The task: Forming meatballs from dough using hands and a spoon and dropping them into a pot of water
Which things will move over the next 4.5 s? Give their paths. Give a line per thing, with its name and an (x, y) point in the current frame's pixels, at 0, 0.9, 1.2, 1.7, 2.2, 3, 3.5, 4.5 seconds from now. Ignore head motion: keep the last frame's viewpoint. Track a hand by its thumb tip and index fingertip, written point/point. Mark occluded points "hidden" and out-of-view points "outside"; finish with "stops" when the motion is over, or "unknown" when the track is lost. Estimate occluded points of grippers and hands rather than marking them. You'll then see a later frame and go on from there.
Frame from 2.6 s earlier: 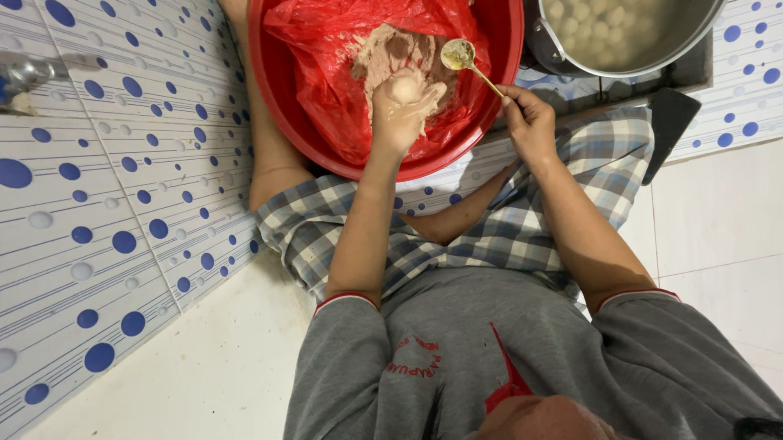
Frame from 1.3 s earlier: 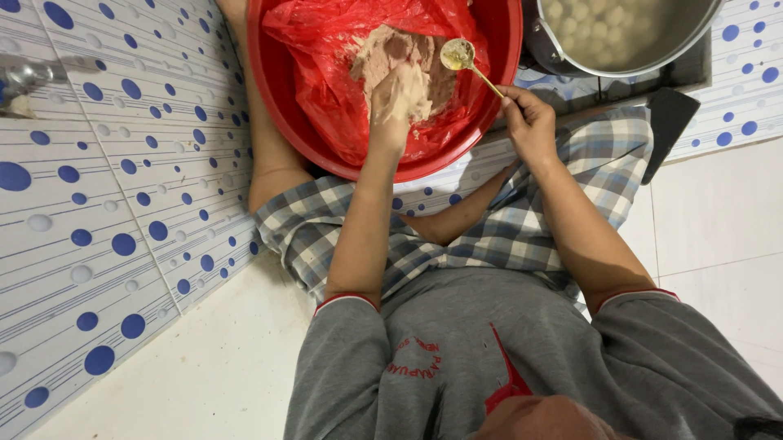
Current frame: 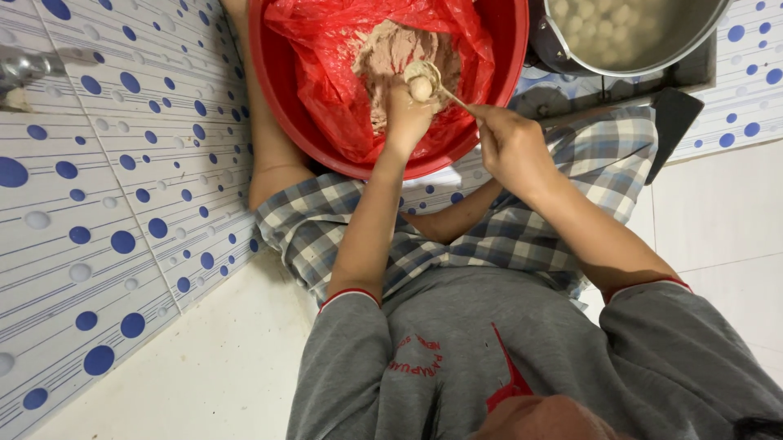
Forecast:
gold metal spoon: (443, 90) (619, 34) (629, 47) (635, 40) (647, 14) (738, 30) (680, 39) (562, 56)
pale dough meatball: (421, 88) (604, 14) (610, 43) hidden hidden hidden hidden hidden
left hand: (448, 100)/(439, 91) (413, 94)/(411, 81) (411, 89)/(405, 99) (406, 84)/(390, 73) (421, 97)/(411, 66) (412, 91)/(409, 86) (401, 66)/(415, 79) (407, 58)/(415, 81)
right hand: (482, 123)/(468, 105) (640, 70)/(631, 62) (653, 73)/(645, 60) (657, 67)/(648, 53) (657, 55)/(650, 48) (713, 65)/(694, 69) (691, 148)/(676, 149) (565, 102)/(547, 114)

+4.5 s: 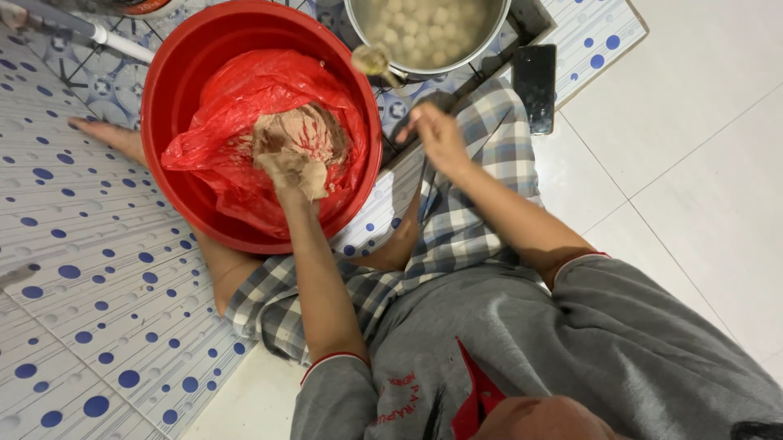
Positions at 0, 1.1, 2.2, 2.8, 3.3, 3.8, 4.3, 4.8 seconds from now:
gold metal spoon: (391, 81) (347, 138) (341, 166) (341, 167) (341, 164) (338, 155) (359, 108) (359, 104)
left hand: (277, 141)/(300, 152) (317, 156)/(305, 151) (300, 160)/(300, 156) (304, 157)/(306, 153) (309, 156)/(310, 148) (323, 148)/(318, 141) (316, 142)/(300, 143) (306, 153)/(298, 148)
right hand: (416, 112)/(409, 127) (382, 158)/(382, 175) (536, 103)/(557, 92) (540, 108)/(572, 81) (529, 72)/(560, 46) (372, 173)/(368, 180) (387, 128)/(382, 134) (386, 122)/(381, 131)

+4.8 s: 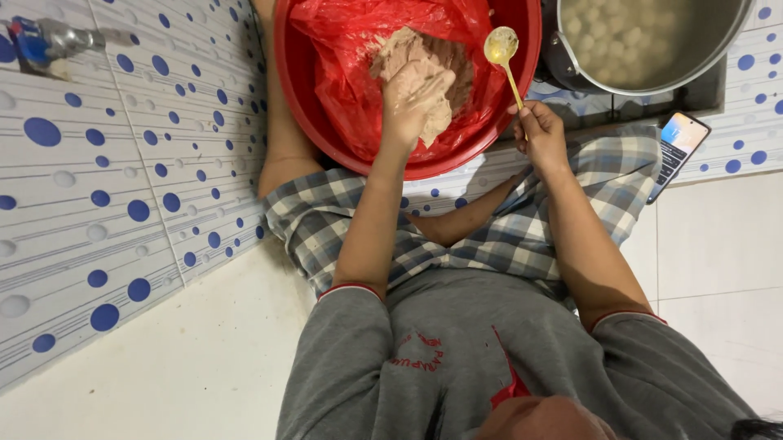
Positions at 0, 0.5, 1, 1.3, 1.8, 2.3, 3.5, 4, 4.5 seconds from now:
gold metal spoon: (509, 73) (507, 72) (506, 72) (505, 73) (505, 73) (508, 72) (444, 80) (457, 94) (639, 41)
pale dough meatball: (415, 79) (415, 76) (414, 75) (412, 75) (412, 74) (415, 68) (417, 71) (432, 81) (622, 8)
left hand: (439, 90)/(438, 80) (446, 83)/(435, 69) (444, 82)/(436, 59) (448, 81)/(438, 71) (447, 78)/(439, 59) (440, 74)/(433, 70) (443, 81)/(438, 74) (443, 88)/(441, 76) (437, 51)/(445, 49)
right hand: (521, 106)/(511, 111) (520, 105)/(510, 110) (520, 106)/(509, 111) (520, 105)/(508, 111) (520, 106)/(509, 112) (524, 106)/(512, 111) (477, 113)/(468, 96) (485, 119)/(478, 120) (647, 75)/(638, 87)

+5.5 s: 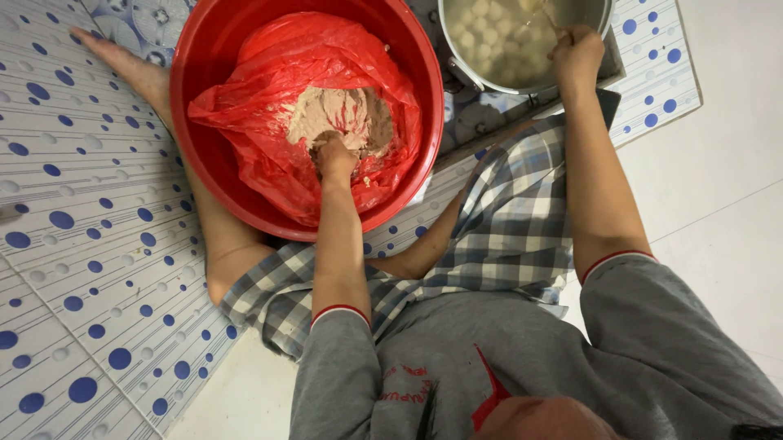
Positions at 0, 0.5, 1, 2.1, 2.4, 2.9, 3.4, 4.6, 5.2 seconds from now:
gold metal spoon: (547, 17) (528, 43) (529, 59) (489, 67) (494, 63) (510, 64) (517, 65) stops
pale dough meatball: hidden hidden hidden hidden hidden hidden (296, 196) (312, 197) (322, 203)
left hand: (351, 157)/(329, 134) (355, 152)/(347, 134) (326, 134)/(334, 122) (307, 134)/(294, 122) (328, 137)/(332, 126) (286, 185)/(315, 176) (336, 182)/(320, 185) (343, 192)/(335, 196) (362, 198)/(340, 193)
right hand: (567, 35)/(557, 32) (543, 68)/(538, 70) (536, 84)/(533, 85) (498, 90)/(488, 97) (502, 90)/(491, 96) (516, 86)/(506, 92) (523, 85)/(512, 90) stops

